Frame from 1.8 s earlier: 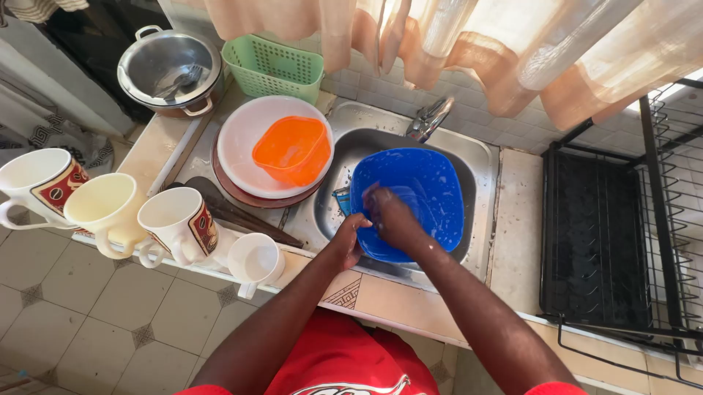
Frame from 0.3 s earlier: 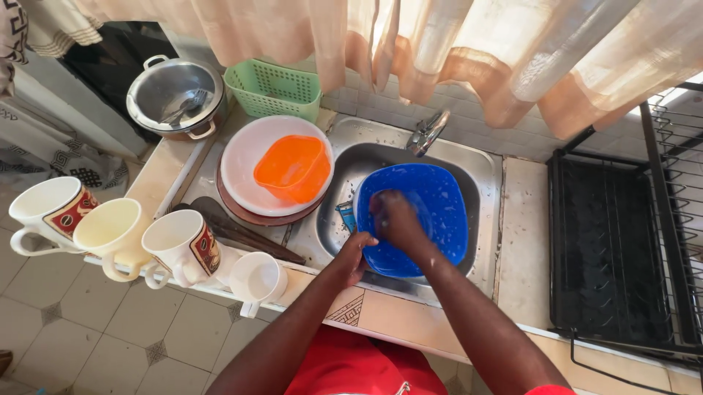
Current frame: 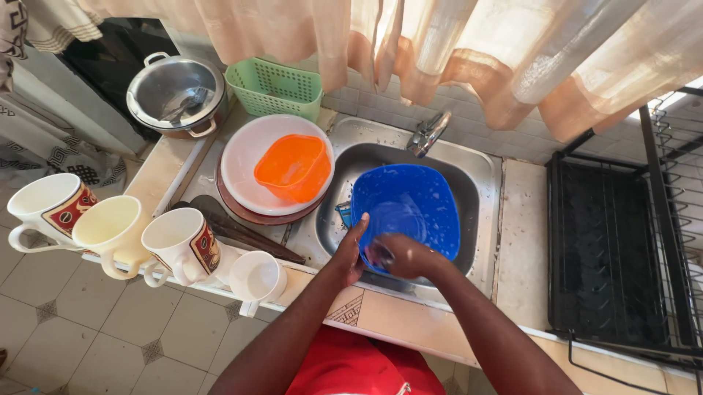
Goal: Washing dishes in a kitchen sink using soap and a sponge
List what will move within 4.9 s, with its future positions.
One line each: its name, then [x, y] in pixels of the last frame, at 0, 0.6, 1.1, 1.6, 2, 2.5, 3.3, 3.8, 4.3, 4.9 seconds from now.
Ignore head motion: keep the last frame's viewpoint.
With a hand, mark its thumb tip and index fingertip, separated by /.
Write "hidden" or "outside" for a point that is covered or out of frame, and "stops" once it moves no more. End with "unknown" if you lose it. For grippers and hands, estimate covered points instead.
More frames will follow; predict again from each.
blue plastic bowl: [405, 217] [420, 230] [435, 254] [407, 232] [405, 232] [416, 202] [406, 227] [401, 239] [403, 233] [389, 216]
pink sponge: [377, 256] [416, 232] [455, 209] [422, 220] [424, 205] [388, 216] [398, 186] hidden hidden hidden
left hand: [366, 215]/[374, 217] [381, 229]/[357, 211] [407, 269]/[390, 259] [408, 246]/[382, 245] [407, 230]/[382, 233] [401, 228]/[400, 237] [405, 244]/[408, 245] [385, 248]/[389, 231] [392, 239]/[390, 223] [404, 241]/[402, 231]
right hand: [382, 264]/[375, 259] [440, 274]/[422, 256] [450, 220]/[447, 211] [425, 226]/[432, 214] [430, 211]/[415, 188] [388, 224]/[373, 206] [388, 180]/[389, 181] [427, 209]/[412, 209] [452, 226]/[443, 216] [409, 242]/[409, 213]

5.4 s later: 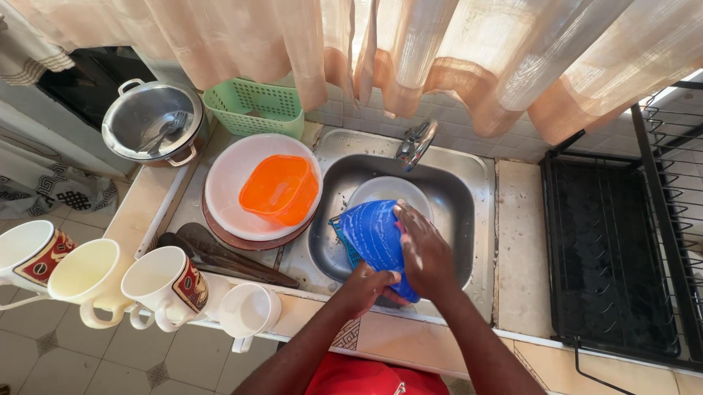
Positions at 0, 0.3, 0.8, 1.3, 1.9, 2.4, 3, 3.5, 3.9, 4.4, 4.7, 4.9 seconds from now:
blue plastic bowl: [377, 241] [375, 239] [383, 250] [373, 249] [389, 254] [389, 243] [378, 226] [403, 247] [401, 267] [396, 264] [390, 254] [393, 245]
pink sponge: [400, 225] [404, 226] [403, 230] [401, 234] [403, 205] [439, 227] [396, 232] [368, 230] hidden hidden hidden hidden
left hand: [401, 274]/[406, 259] [402, 265]/[402, 247] [397, 275]/[387, 249] [392, 270]/[379, 243] [390, 286]/[382, 248] [387, 265]/[380, 239] [385, 249]/[379, 234] [395, 278]/[394, 250] [386, 292]/[391, 250] [360, 267]/[373, 239] [354, 260]/[371, 234] [362, 250]/[371, 237]
right hand: [408, 237]/[396, 209] [409, 241]/[404, 214] [403, 221]/[404, 200] [396, 247]/[396, 213] [403, 200]/[390, 196] [442, 236]/[440, 221] [387, 251]/[390, 220] [356, 231]/[349, 210] [383, 202]/[367, 209] [438, 229]/[419, 213] [450, 235]/[433, 217] [448, 248]/[443, 223]

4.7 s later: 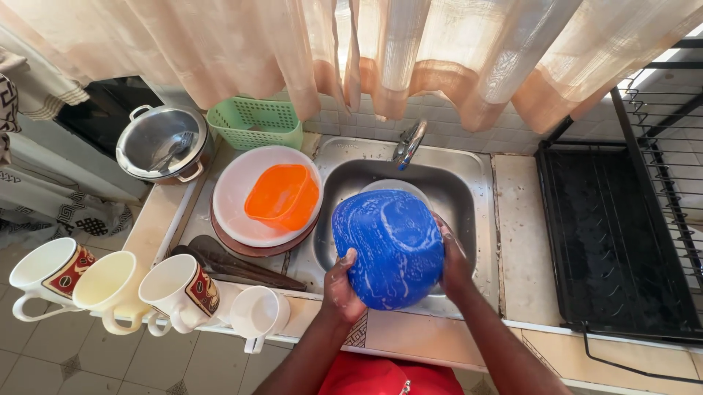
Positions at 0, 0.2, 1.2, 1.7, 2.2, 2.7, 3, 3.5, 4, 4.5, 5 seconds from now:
blue plastic bowl: [389, 248] [390, 238] [389, 223] [383, 237] [380, 239] [374, 232] [387, 246] [398, 248] [406, 241] [421, 253] [411, 264]
pink sponge: hidden hidden [386, 217] [389, 216] [391, 215] [394, 214] [398, 200] hidden hidden hidden hidden
left hand: [353, 254]/[370, 231] [361, 245]/[369, 233] [366, 241]/[375, 228] [377, 257]/[379, 228] [389, 267]/[385, 233] [388, 266]/[387, 232] [390, 275]/[388, 244] [384, 274]/[387, 234] [367, 237]/[379, 229] [393, 270]/[398, 247] [395, 270]/[401, 255]
right hand: [446, 226]/[430, 211] [443, 237]/[438, 214] [365, 242]/[357, 213] [410, 192]/[403, 181] [387, 221]/[398, 192] [371, 235]/[391, 193] [395, 200]/[393, 189] [420, 197]/[403, 206] [453, 215]/[435, 218] [450, 202]/[439, 211] [394, 218]/[386, 200]

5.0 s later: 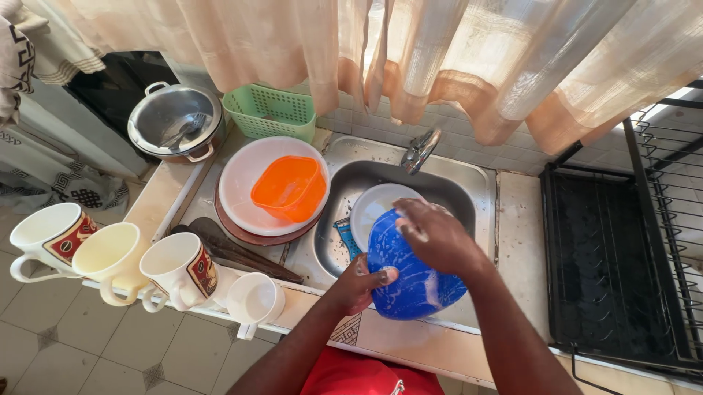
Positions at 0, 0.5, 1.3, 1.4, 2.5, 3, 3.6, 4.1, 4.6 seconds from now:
blue plastic bowl: [415, 269] [415, 243] [412, 227] [414, 227] [432, 272] [419, 264] [401, 229] [405, 247] [376, 238]
pink sponge: hidden [397, 221] hidden hidden hidden hidden hidden [468, 293] [442, 287]
left hand: [399, 273]/[405, 259] [368, 235]/[396, 237] [373, 228]/[393, 222] [375, 233]/[394, 227] [374, 246]/[390, 238] [359, 232]/[373, 230] [394, 243]/[398, 243] [412, 306]/[424, 294] [373, 299]/[390, 287]
right hand: [402, 222]/[394, 204] [371, 241]/[369, 212] [397, 278]/[393, 255] [418, 278]/[423, 251] [464, 225]/[446, 214] [440, 220]/[436, 211] [429, 250]/[438, 221] [486, 232]/[442, 233] [429, 258]/[419, 244]

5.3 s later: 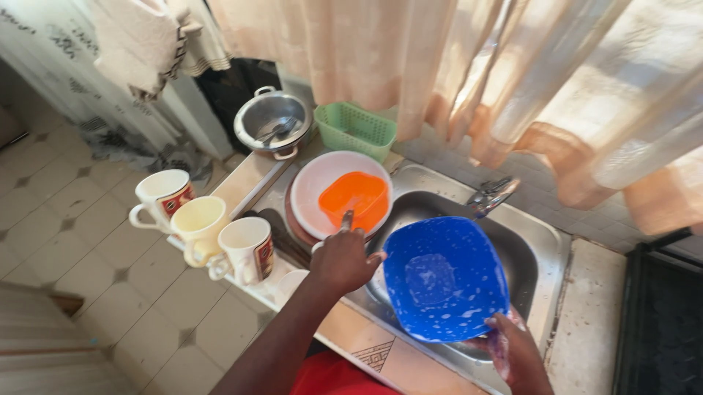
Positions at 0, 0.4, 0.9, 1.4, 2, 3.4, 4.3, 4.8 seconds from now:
blue plastic bowl: [445, 279] [435, 279] [408, 255] [359, 193] [339, 178] stops
orange plastic container: [354, 201] [342, 202] [316, 126] [339, 167] [344, 170] [340, 182] stops
white plastic bowl: [469, 259] [469, 259] [469, 259] [469, 259] [469, 259] [469, 259] [448, 236] [459, 239]
pink sponge: [498, 349] [490, 345] [467, 319] [395, 253] [396, 268] [476, 307] [468, 298] [480, 303]
left hand: [384, 256]/[361, 249] [383, 250]/[360, 223] [361, 216]/[348, 169] [376, 239]/[359, 208] [389, 244]/[362, 210] [419, 275]/[410, 266] [386, 255]/[389, 254] [388, 254]/[391, 255]
right hand: [487, 319]/[484, 295] [483, 313]/[477, 295] [457, 285]/[452, 269] [387, 223]/[388, 209] [389, 252]/[383, 243] [473, 292]/[476, 295] [463, 281]/[468, 277] [477, 287]/[480, 285]

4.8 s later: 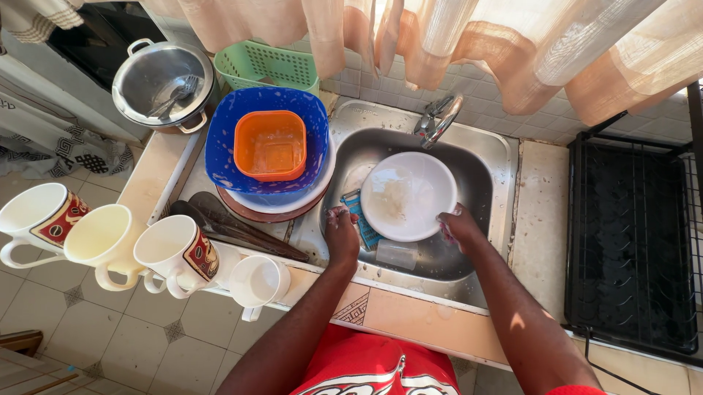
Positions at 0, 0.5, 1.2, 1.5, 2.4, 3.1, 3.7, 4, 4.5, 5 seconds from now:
white plastic bowl: [409, 196] [396, 201] [405, 202] [424, 205] [454, 212] [459, 213] [458, 207] [449, 210] stops
pink sponge: [445, 230] [441, 230] [451, 233] [471, 243] [494, 257] [498, 257] [495, 255] hidden hidden hidden
left hand: [344, 210]/[348, 210] [337, 210]/[339, 210] [350, 209]/[356, 215] stops
right hand: [439, 216]/[442, 212] [436, 217]/[436, 212] [444, 216]/[448, 210] [465, 225]/[470, 219] [492, 240]/[502, 231] [497, 239]/[507, 230] [494, 235]/[499, 231] [488, 234]/[495, 233] [488, 234]/[493, 241] [494, 225]/[494, 227]

